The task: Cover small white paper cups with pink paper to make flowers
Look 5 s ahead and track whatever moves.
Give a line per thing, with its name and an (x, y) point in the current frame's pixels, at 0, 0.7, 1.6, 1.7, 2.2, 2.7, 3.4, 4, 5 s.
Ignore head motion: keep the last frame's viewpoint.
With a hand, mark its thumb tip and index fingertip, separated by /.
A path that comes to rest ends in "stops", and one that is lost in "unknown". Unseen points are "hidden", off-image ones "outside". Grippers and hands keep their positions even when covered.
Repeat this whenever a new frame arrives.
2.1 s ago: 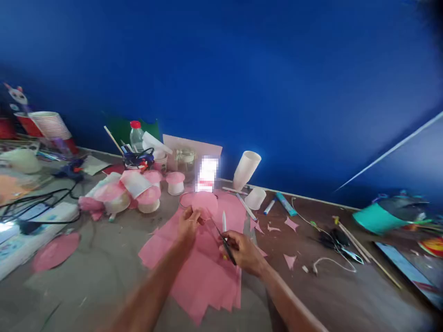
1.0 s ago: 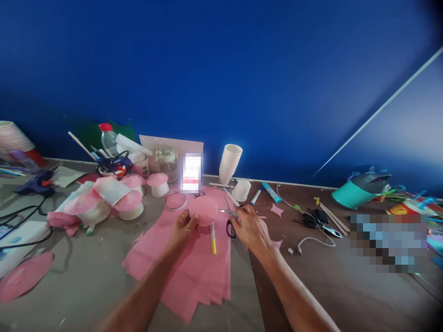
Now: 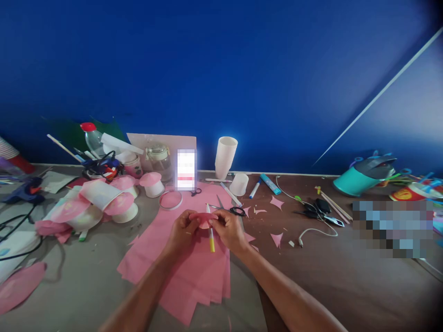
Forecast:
pink paper circle: (204, 219) (204, 222) (211, 217) (211, 219) (209, 219) (209, 219) (208, 223) (203, 218) (207, 229)
left hand: (204, 217)/(199, 221) (207, 219)/(203, 227) (204, 220)/(199, 228) (203, 220)/(199, 228) (201, 218)/(194, 228) (200, 220)/(194, 231) (202, 219)/(197, 231) (192, 219)/(196, 217) (194, 225)/(203, 220)
right hand: (211, 219)/(210, 222) (206, 223)/(208, 214) (209, 223)/(207, 219) (209, 225)/(207, 220) (213, 216)/(212, 216) (215, 215)/(214, 218) (213, 224)/(210, 209) (214, 227)/(214, 205) (215, 221)/(212, 214)

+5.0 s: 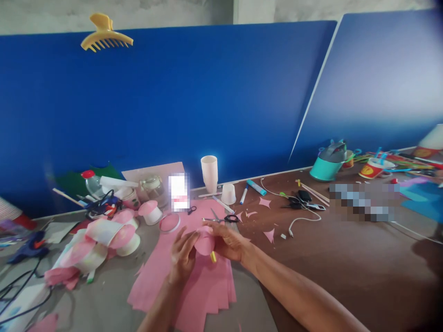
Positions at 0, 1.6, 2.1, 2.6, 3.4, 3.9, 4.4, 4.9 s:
pink paper circle: (204, 241) (209, 233) (209, 237) (209, 239) (202, 230) (202, 242) (205, 243) (203, 253)
left hand: (193, 240)/(200, 234) (204, 233)/(205, 236) (202, 233)/(198, 246) (204, 235)/(200, 247) (195, 230)/(194, 233) (189, 238)/(197, 243) (190, 234)/(192, 229) (193, 237)/(195, 229)
right hand: (207, 230)/(206, 226) (220, 209)/(214, 218) (209, 226)/(216, 233) (214, 231)/(222, 234) (212, 228)/(210, 229) (224, 220)/(219, 217) (220, 224)/(214, 222) (212, 237)/(201, 225)

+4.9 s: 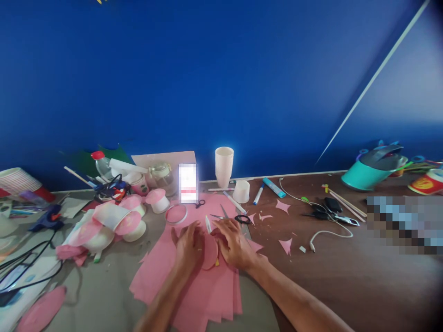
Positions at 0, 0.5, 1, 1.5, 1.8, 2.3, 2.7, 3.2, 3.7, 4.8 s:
pink paper circle: (208, 252) (205, 257) (205, 258) (202, 260) (202, 256) stops
white pen with yellow cap: (210, 234) (210, 234) (215, 232) (221, 239) (219, 237) (214, 237) stops
blue glue stick: (274, 187) (274, 187) (274, 187) (274, 187) (274, 187) (274, 187) (274, 187) (270, 185) (276, 179) (216, 234)
blue glue stick cap: (267, 181) (267, 181) (267, 181) (267, 181) (267, 181) (267, 181) (267, 181) (265, 181) (268, 171) (205, 241)
left hand: (199, 233)/(202, 224) (199, 234)/(206, 228) (197, 238)/(207, 231) (201, 244)/(210, 243) (202, 234)/(205, 237) (201, 231)/(204, 230) (198, 228)/(201, 226) (190, 223)/(193, 222) (185, 221)/(188, 221) (211, 240)/(214, 233)
right hand: (220, 237)/(209, 223) (213, 242)/(205, 237) (216, 243)/(209, 240) (220, 237)/(216, 238) (219, 239)/(212, 238) (236, 218)/(230, 210) (241, 214)/(236, 209) (271, 188)/(275, 179) (277, 184)/(277, 179) (222, 212)/(227, 228)

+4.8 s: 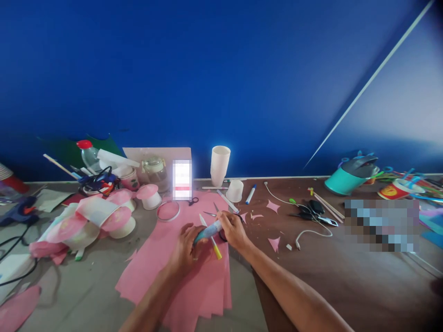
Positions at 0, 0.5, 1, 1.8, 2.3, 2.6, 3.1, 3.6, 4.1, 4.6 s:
blue glue stick: (210, 231) (210, 229) (208, 231) (231, 214) (208, 242) (195, 263) (208, 246) (224, 241) (223, 239) (218, 237)
blue glue stick cap: (198, 239) (200, 235) (197, 235) (188, 231) (174, 220) (173, 224) (177, 231) (186, 238) (191, 241) (195, 245)
left hand: (204, 237)/(208, 231) (199, 231)/(203, 232) (194, 227)/(201, 234) (178, 220)/(187, 226) (174, 216)/(174, 214) (178, 223)/(178, 219) (185, 228)/(188, 227) (195, 235)/(197, 239) (208, 244)/(206, 231) (210, 243)/(209, 237)
right hand: (217, 210)/(220, 226) (219, 210)/(221, 225) (216, 213)/(221, 228) (230, 203)/(232, 215) (198, 249)/(191, 234) (197, 274)/(179, 258) (204, 254)/(195, 240) (227, 233)/(218, 233) (232, 241)/(224, 233) (227, 237)/(226, 234)

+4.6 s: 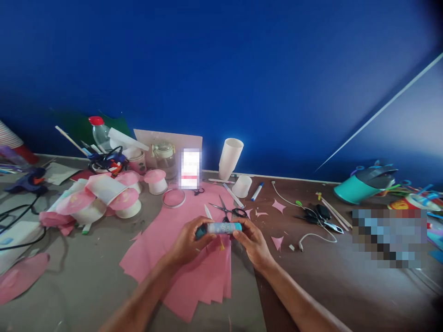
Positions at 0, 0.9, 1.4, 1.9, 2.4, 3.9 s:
blue glue stick: (225, 228) (225, 230) (225, 231) (226, 230) (223, 226) (223, 251)
right hand: (234, 229)/(231, 226) (237, 227)/(235, 233) (238, 219)/(238, 242) (245, 216)/(237, 238) (244, 226)/(231, 225) (212, 253)/(210, 248)

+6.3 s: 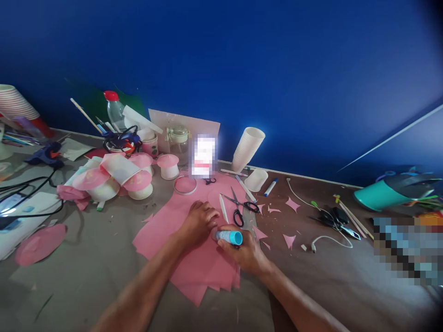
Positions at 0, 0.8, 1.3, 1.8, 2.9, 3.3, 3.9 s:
blue glue stick: (230, 237) (236, 238) (232, 243) (231, 244) (241, 231) (233, 246) (253, 213)
right hand: (220, 239)/(217, 233) (229, 238)/(225, 236) (225, 241)/(223, 241) (223, 243)/(222, 242) (231, 232)/(227, 230) (225, 246)/(225, 247) (246, 218)/(247, 201)

